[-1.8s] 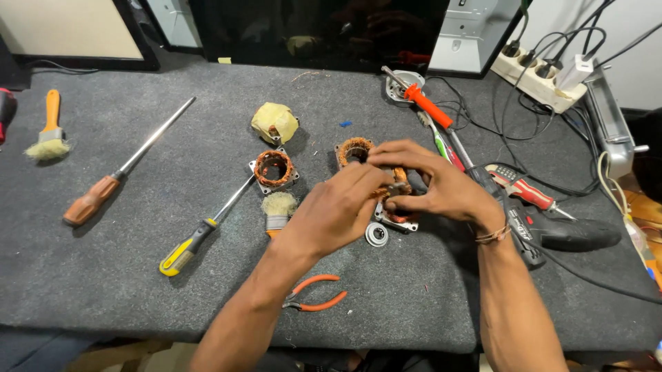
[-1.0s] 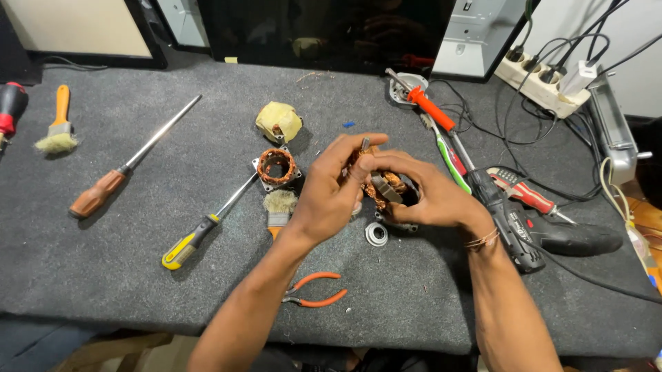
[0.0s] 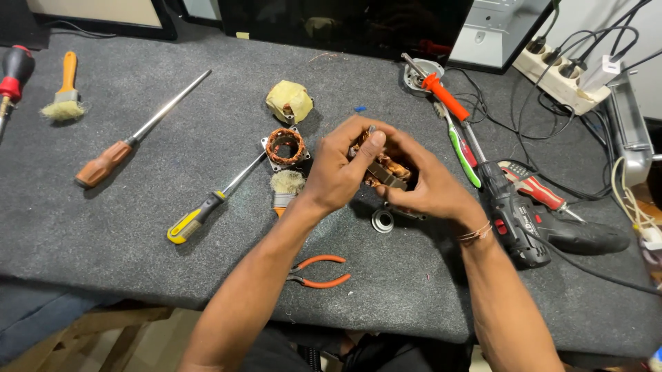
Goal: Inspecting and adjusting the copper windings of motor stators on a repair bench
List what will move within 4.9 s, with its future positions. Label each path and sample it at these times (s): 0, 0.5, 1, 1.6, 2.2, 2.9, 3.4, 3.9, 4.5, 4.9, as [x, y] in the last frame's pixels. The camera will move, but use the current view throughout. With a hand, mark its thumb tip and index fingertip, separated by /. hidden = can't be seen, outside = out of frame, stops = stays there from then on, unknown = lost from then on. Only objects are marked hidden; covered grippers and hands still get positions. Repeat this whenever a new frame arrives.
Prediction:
square motor stator with loose copper windings: [386, 173] [405, 172] [427, 163] [450, 137] [425, 125] [420, 122] [416, 126] [411, 125] [385, 173] [373, 202]
rotor shaft wrapped with copper wire: [360, 153] [372, 164] [365, 173] [369, 160] [389, 174] [385, 174] [390, 180] [385, 185] [362, 171] [339, 170]
left hand: [379, 132]/[395, 129] [405, 160]/[402, 146] [386, 152]/[395, 147] [388, 161]/[393, 154] [401, 175]/[405, 167] [391, 177]/[396, 172] [403, 178]/[404, 162] [397, 185]/[405, 175] [382, 162]/[391, 151] [373, 142]/[372, 153]
right hand: [376, 191]/[369, 138] [407, 174]/[387, 128] [449, 154]/[409, 113] [479, 125]/[445, 99] [447, 133]/[436, 103] [420, 135]/[439, 94] [398, 141]/[421, 101] [397, 144]/[420, 97] [388, 194]/[374, 144] [379, 216]/[356, 170]

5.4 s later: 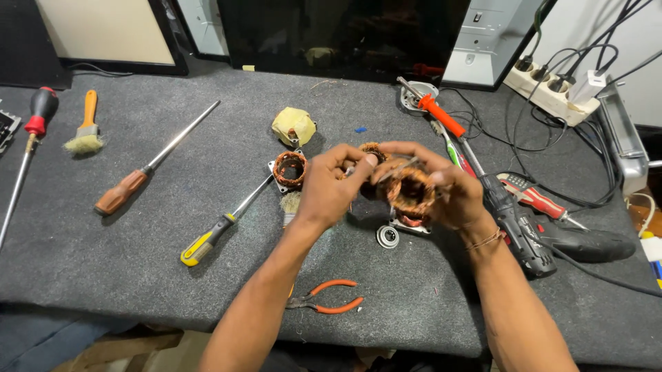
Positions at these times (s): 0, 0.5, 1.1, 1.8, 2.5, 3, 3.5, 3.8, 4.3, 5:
square motor stator with loose copper windings: [410, 188] [430, 159] [425, 151] [422, 150] [434, 146] [443, 144] [453, 142] [460, 143] [413, 157] [384, 203]
rotor shaft wrapped with copper wire: [346, 176] [370, 188] [386, 196] [401, 223] [401, 222] [401, 207] [379, 186] [427, 210] [433, 216] [360, 181]
left hand: [373, 161]/[372, 162] [394, 178]/[394, 184] [398, 198]/[383, 204] [425, 224]/[421, 241] [426, 229]/[428, 228] [411, 214]/[412, 205] [393, 197]/[382, 180] [424, 225]/[424, 199] [426, 226]/[431, 209] [377, 174]/[377, 179]
right hand: [433, 186]/[380, 149] [455, 152]/[410, 127] [449, 148]/[431, 124] [438, 149]/[432, 123] [444, 149]/[447, 122] [453, 144]/[462, 120] [469, 140]/[475, 124] [479, 141]/[483, 129] [423, 159]/[414, 133] [395, 181]/[363, 185]

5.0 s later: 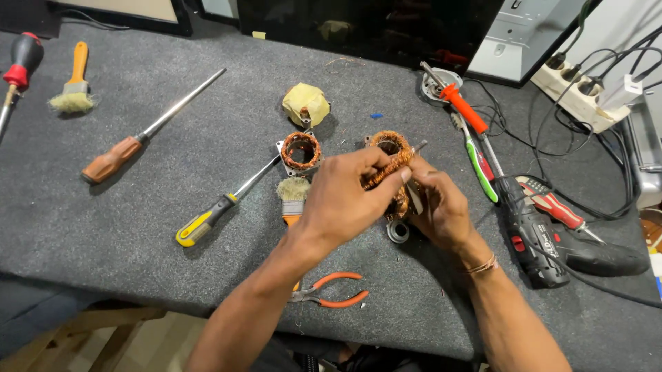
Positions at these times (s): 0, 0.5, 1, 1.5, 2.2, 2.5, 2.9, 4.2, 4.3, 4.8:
square motor stator with loose copper windings: [404, 198] [394, 199] [414, 194] [422, 186] [449, 184] [442, 194] [445, 187] [470, 154] [480, 151] [483, 151]
rotor shaft wrapped with copper wire: [385, 173] [387, 167] [383, 180] [376, 180] [394, 171] [379, 164] [384, 160] [396, 178] [397, 184] [410, 201]
left hand: [405, 167]/[404, 173] [389, 167]/[377, 171] [399, 154]/[385, 181] [397, 160]/[395, 182] [417, 171]/[405, 181] [409, 153]/[401, 168] [414, 156]/[403, 169] [407, 180]/[400, 194] [407, 191]/[399, 195] [424, 202]/[411, 211]
right hand: [420, 176]/[383, 177] [396, 176]/[380, 179] [426, 159]/[394, 161] [433, 152]/[403, 156] [463, 144]/[429, 152] [452, 162]/[418, 170] [460, 152]/[421, 165] [494, 127]/[469, 132] [507, 126]/[482, 132] [512, 126]/[486, 133]

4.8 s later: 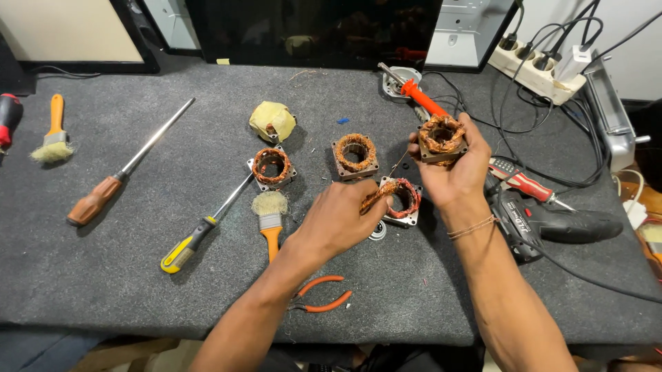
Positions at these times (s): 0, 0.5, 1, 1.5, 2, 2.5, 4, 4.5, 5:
square motor stator with loose copper windings: [442, 139] [422, 141] [381, 169] [368, 185] [372, 194] [386, 195] [401, 182] [416, 164] [423, 148]
rotor shaft wrapped with copper wire: [374, 197] [403, 217] [393, 217] [376, 202] [358, 196] [361, 187] [341, 189] [338, 190] [353, 185]
left hand: [387, 197]/[378, 207] [406, 236]/[406, 226] [412, 224]/[402, 236] [387, 214]/[384, 229] [366, 201]/[359, 205] [371, 187]/[355, 191] [360, 159]/[365, 179] [365, 167]/[368, 183] [372, 183]/[376, 192]
right hand: [462, 112]/[442, 122] [444, 115]/[425, 116] [405, 134]/[370, 142] [387, 155]/[347, 177] [377, 152]/[350, 178] [392, 143]/[357, 179] [421, 123]/[372, 169] [437, 117]/[394, 146] [441, 117]/[410, 125]

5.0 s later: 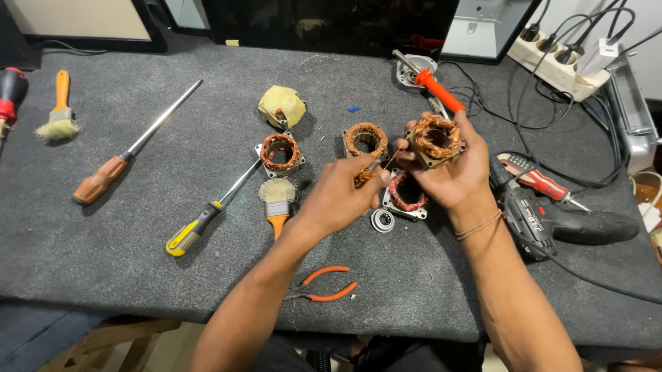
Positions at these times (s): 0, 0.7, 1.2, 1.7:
square motor stator with loose copper windings: [435, 141] [414, 135] [423, 131] [419, 136]
rotor shaft wrapped with copper wire: [363, 177] [392, 191] [382, 199] [380, 206]
left hand: [383, 175]/[386, 184] [396, 197]/[402, 187] [412, 194]/[412, 200] [416, 195]/[420, 211]
right hand: [457, 110]/[423, 116] [426, 119]/[419, 110] [443, 114]/[431, 103] [440, 118]/[422, 105]

